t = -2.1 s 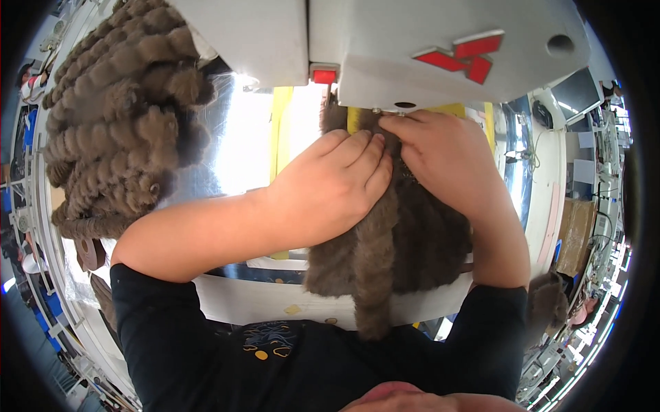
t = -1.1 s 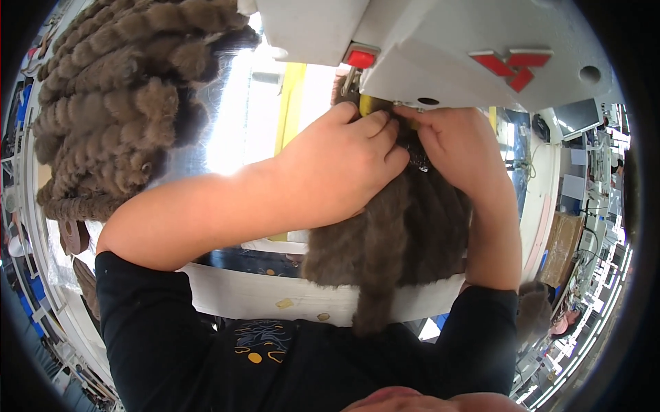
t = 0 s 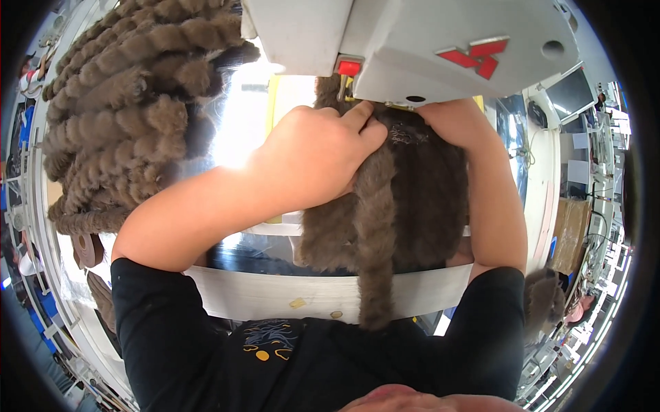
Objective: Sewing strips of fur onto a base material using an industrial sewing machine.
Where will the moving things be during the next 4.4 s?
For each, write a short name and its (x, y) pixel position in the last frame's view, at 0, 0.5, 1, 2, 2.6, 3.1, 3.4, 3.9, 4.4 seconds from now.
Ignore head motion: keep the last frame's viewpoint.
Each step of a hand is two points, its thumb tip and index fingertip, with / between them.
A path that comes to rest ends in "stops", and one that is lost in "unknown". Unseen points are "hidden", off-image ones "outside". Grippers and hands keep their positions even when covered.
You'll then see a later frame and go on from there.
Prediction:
twisted brown fur strip: (375, 201) (363, 205) (361, 209) (365, 219) (353, 223) (355, 223) (300, 244) (211, 266) (244, 314)
left hand: (337, 171)/(366, 126) (329, 162)/(352, 117) (329, 164)/(350, 118) (325, 196)/(357, 144) (317, 191)/(350, 140) (354, 296)/(377, 280) (312, 292)/(309, 286) (224, 324)/(166, 306) (265, 364)/(251, 360)
right hand: (412, 95)/(404, 78) (403, 136)/(380, 116) (399, 140)/(379, 123) (405, 166)/(398, 161) (394, 158)/(382, 152) (396, 152)/(373, 132) (375, 160)/(354, 140) (368, 176)/(351, 152) (284, 319)/(240, 325)

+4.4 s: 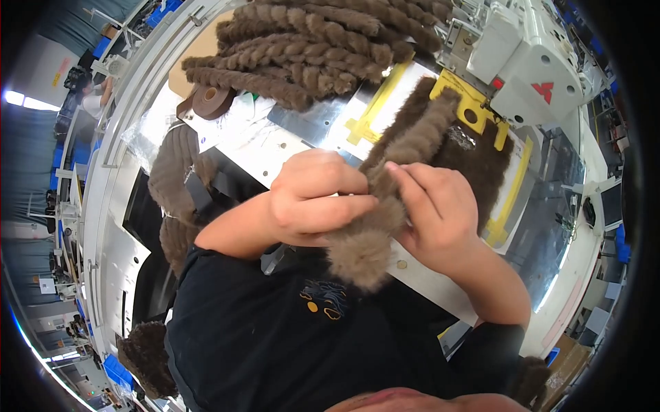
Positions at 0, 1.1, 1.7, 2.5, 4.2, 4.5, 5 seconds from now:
twisted brown fur strip: (397, 165) (416, 197) (413, 179) (440, 165) (435, 195) (427, 191) (428, 185)
left hand: (368, 227)/(376, 202) (385, 302)/(373, 296) (414, 274)/(413, 253) (432, 246)/(441, 233) (465, 159)/(482, 147) (466, 154)/(477, 147) (467, 147)/(479, 141)
right hand: (395, 211)/(392, 169) (388, 282)/(384, 297) (425, 291)/(435, 296) (442, 257)/(459, 248) (491, 146)/(497, 134) (490, 144)/(497, 133) (497, 139)/(502, 131)

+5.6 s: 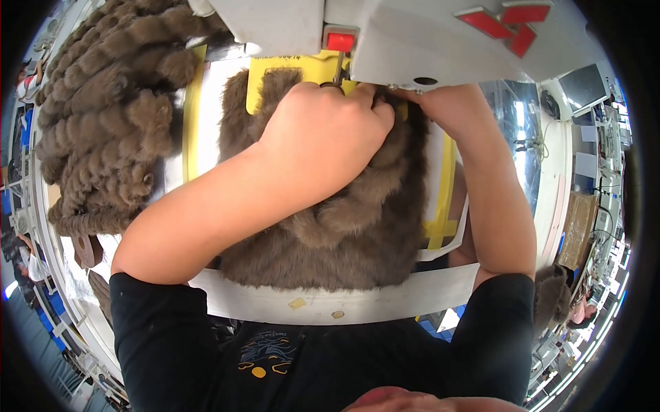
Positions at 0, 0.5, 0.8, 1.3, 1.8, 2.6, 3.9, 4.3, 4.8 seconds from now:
twisted brown fur strip: (320, 225) (318, 221) (320, 223) (323, 228) (316, 229) (320, 230) (338, 229) (347, 244) (356, 225)
left hand: (347, 128)/(360, 114) (344, 126)/(361, 111) (349, 126)/(365, 108) (351, 127)/(362, 107) (350, 124)/(358, 108) (351, 132)/(355, 122) (357, 156)/(387, 128) (356, 164)/(383, 133) (349, 152)/(380, 117)
right hand: (392, 88)/(394, 64) (391, 83)/(393, 65) (415, 120)/(389, 102) (414, 124)/(397, 110) (407, 119)/(398, 110) (405, 125)/(398, 119) (430, 106)/(402, 96) (435, 104)/(404, 94) (432, 91)/(423, 79)

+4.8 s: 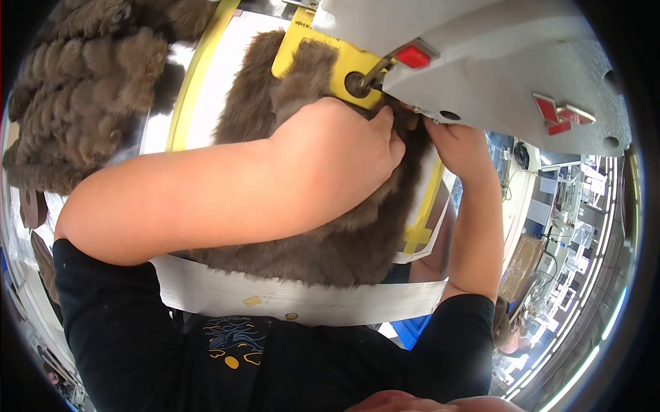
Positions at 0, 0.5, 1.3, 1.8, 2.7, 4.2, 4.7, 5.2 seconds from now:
twisted brown fur strip: (325, 229) (338, 212) (310, 200) (302, 203) (300, 245) (360, 227) (353, 294) (339, 328)
brown fur panel with black straps: (325, 239) (325, 239) (325, 239) (325, 239) (325, 239) (392, 218) (369, 258) (370, 296)
left hand: (338, 155)/(377, 129) (335, 146)/(372, 111) (333, 130)/(357, 109) (335, 131)/(355, 111) (324, 159)/(354, 137) (337, 240)/(362, 214) (330, 291)/(353, 286) (300, 220)/(281, 153)
right hand: (426, 116)/(421, 104) (427, 109)/(425, 93) (407, 143)/(389, 119) (407, 144)/(384, 119) (407, 163)/(385, 150) (435, 163)/(430, 161) (440, 225)/(437, 187) (406, 264)/(413, 249)

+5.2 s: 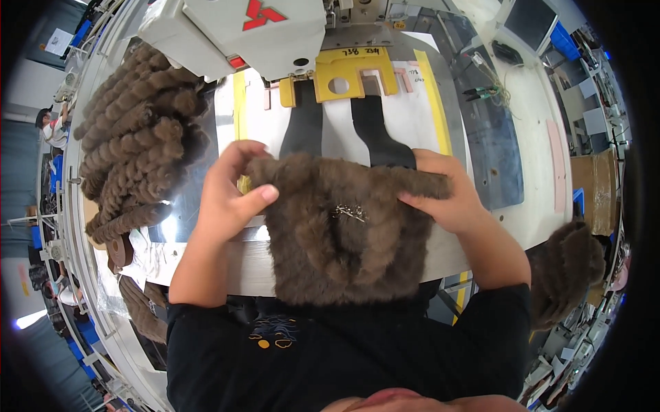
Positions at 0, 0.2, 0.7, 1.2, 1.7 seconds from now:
twisted brown fur strip: (345, 274) (349, 275) (330, 264) hidden hidden
brown fur panel with black straps: (349, 227) (349, 231) (347, 230) (344, 248) (356, 243)
left hand: (271, 182)/(252, 149) (290, 220)/(290, 187) (290, 204)/(292, 187) (283, 233)/(295, 215) (277, 258)/(282, 264)
right hand: (396, 197)/(399, 181) (399, 209)/(389, 178) (421, 205)/(415, 190) (402, 232)/(390, 217) (416, 229)/(420, 239)

